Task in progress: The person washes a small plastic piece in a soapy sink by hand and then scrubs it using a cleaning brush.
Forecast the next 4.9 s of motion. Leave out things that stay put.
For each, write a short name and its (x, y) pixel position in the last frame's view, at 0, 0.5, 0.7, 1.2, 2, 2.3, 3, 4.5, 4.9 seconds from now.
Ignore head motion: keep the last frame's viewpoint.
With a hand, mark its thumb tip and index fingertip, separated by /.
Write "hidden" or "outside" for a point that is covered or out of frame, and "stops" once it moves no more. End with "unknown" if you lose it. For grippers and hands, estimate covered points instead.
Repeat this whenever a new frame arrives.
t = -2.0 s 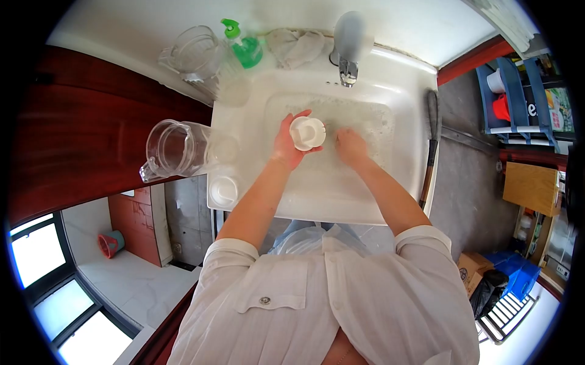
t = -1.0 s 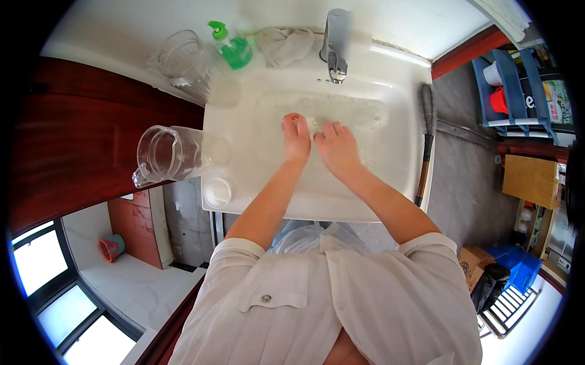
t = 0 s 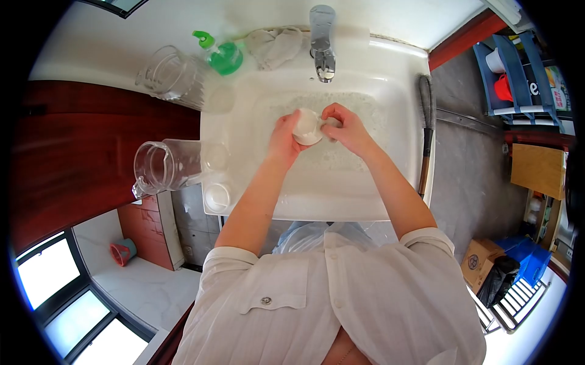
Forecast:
small gray scrubbing cloth: (330, 123) (331, 129) (326, 134) (326, 137) (328, 126) (326, 135) (338, 127) hidden (324, 138)
left hand: (289, 110)/(300, 109) (307, 120)/(304, 115) (302, 122)/(299, 118) (304, 123)/(298, 115) (300, 119)/(301, 116) (302, 120)/(299, 112) (295, 123)/(291, 119) (296, 128)/(292, 124) (299, 128)/(297, 125)
right hand: (322, 127)/(324, 119) (326, 127)/(332, 124) (324, 133)/(329, 129) (320, 124)/(322, 128) (324, 126)/(328, 121) (321, 125)/(325, 124) (340, 126)/(345, 124) (339, 135)/(342, 130) (319, 136)/(322, 132)

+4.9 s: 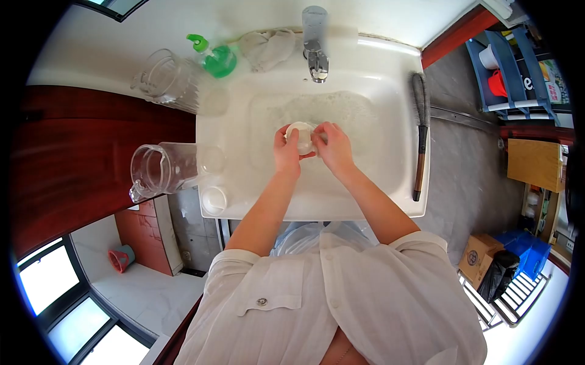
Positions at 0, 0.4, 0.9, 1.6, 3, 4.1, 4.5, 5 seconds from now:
long-handled cleaning brush: (422, 134) (422, 134) (422, 134) (422, 134) (332, 152) (340, 178) (354, 171) (343, 167)
small gray scrubbing cloth: (319, 138) (317, 143) (328, 127) (327, 136) hidden hidden hidden hidden
left hand: (294, 129)/(292, 126) (294, 132)/(291, 131) (289, 131)/(289, 128) (298, 133)/(298, 130) (288, 131)/(288, 124) (289, 135)/(285, 132) (282, 132)/(284, 127) (293, 132)/(292, 126)
right hand: (314, 137)/(317, 132) (315, 140)/(316, 139) (320, 122)/(324, 123) (322, 131)/(327, 131) (329, 151)/(322, 131) (315, 137)/(314, 127) (332, 127)/(330, 112) (323, 124)/(324, 113)

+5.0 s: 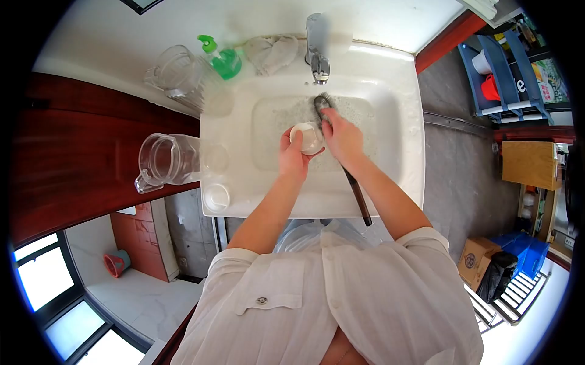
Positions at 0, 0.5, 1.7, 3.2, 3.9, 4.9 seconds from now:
small white plastic lid: (306, 138) (296, 128) (297, 134) (295, 133) (288, 127) (286, 129)
long-handled cleaning brush: (344, 163) (339, 174) (335, 169) (345, 159) hidden (319, 136)
left hand: (295, 131)/(295, 126) (285, 123)/(286, 119) (291, 128)/(288, 124) (284, 128)/(285, 122) (278, 124)/(275, 119) (280, 125)/(278, 121)
right hand: (324, 123)/(325, 113) (321, 134)/(321, 123) (317, 127)/(317, 123) (328, 124)/(326, 114) unknown

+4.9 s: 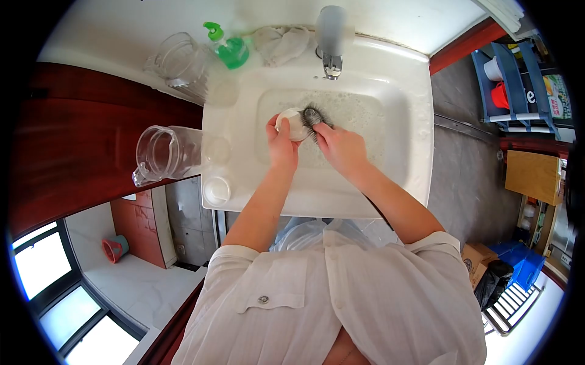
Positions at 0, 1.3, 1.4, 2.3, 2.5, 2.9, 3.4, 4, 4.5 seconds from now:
small white plastic lid: (292, 124) (292, 126) (302, 133) (292, 132) (293, 131) (287, 122) (304, 133) (297, 132) (299, 141)
long-handled cleaning brush: (326, 134) (334, 163) (335, 154) (337, 120) (325, 124) (348, 158) (337, 155) (327, 123) (360, 150)
left hand: (286, 119)/(284, 115) (285, 121)/(286, 116) (290, 125)/(292, 120) (281, 126)/(285, 120) (283, 124)/(287, 118) (275, 117)/(275, 113) (296, 127)/(294, 122) (287, 124)/(290, 121) (288, 131)/(295, 130)
right hand: (320, 133)/(320, 128) (313, 125)/(313, 120) (315, 119)/(315, 114) (331, 120)/(327, 110) (323, 132)/(317, 122) (328, 127)/(326, 117) (318, 116)/(317, 111) (325, 131)/(319, 123) (333, 144)/(322, 137)

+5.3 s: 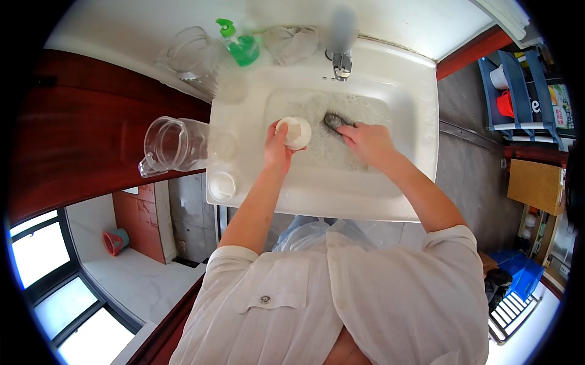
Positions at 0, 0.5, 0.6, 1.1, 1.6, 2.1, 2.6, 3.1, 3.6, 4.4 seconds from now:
small white plastic lid: (293, 132) (297, 121) (307, 125) (295, 120) (308, 138) (310, 137) (299, 124) (290, 119) (308, 136) (308, 130)
long-handled cleaning brush: (350, 133) (342, 163) (343, 155) (332, 166) (343, 140) (336, 140) (334, 156) (328, 150) (342, 138) (339, 147)
left hand: (285, 125)/(286, 121) (286, 115)/(287, 111) (295, 121)/(299, 115) (287, 122)/(297, 114) (308, 139)/(311, 135) (308, 130)/(316, 136) (293, 118)/(305, 118) (289, 119)/(300, 117) (305, 126)/(302, 121) (306, 127)/(312, 123)
right hand: (350, 143)/(346, 140) (321, 126)/(319, 119) (322, 116)/(322, 110) (312, 127)/(312, 121) (311, 112)/(305, 101) (311, 111)/(309, 105) (314, 121)/(311, 111) (306, 120)/(304, 108) (310, 114)/(304, 106) (314, 110)/(313, 101)

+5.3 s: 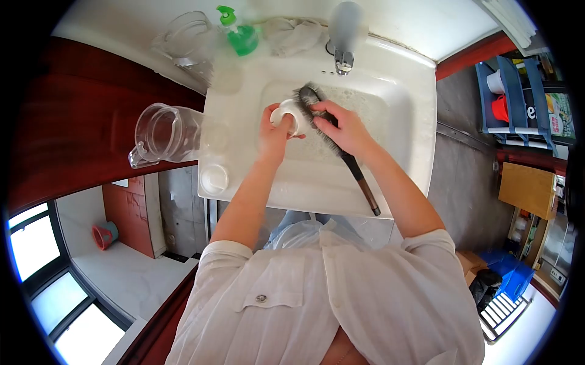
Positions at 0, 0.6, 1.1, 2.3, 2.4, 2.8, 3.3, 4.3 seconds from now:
small white plastic lid: (288, 118) (304, 133) (297, 118) (305, 127) (300, 130) (308, 130) hidden hidden
long-handled cleaning brush: (340, 149) (338, 137) (326, 150) (363, 165) (374, 162) (367, 148) stops
left hand: (290, 114)/(284, 104) (301, 128)/(294, 113) (294, 114)/(296, 107) (301, 124)/(297, 117) (299, 125)/(293, 120) (310, 89)/(309, 87) (343, 87)/(346, 85) (357, 85)/(359, 84)
right hand: (317, 121)/(314, 110) (308, 112)/(304, 98) (316, 110)/(318, 95) (344, 125)/(345, 117) (352, 124)/(353, 115) (363, 41)/(351, 54) (367, 66)/(363, 63) (360, 90)/(353, 90)

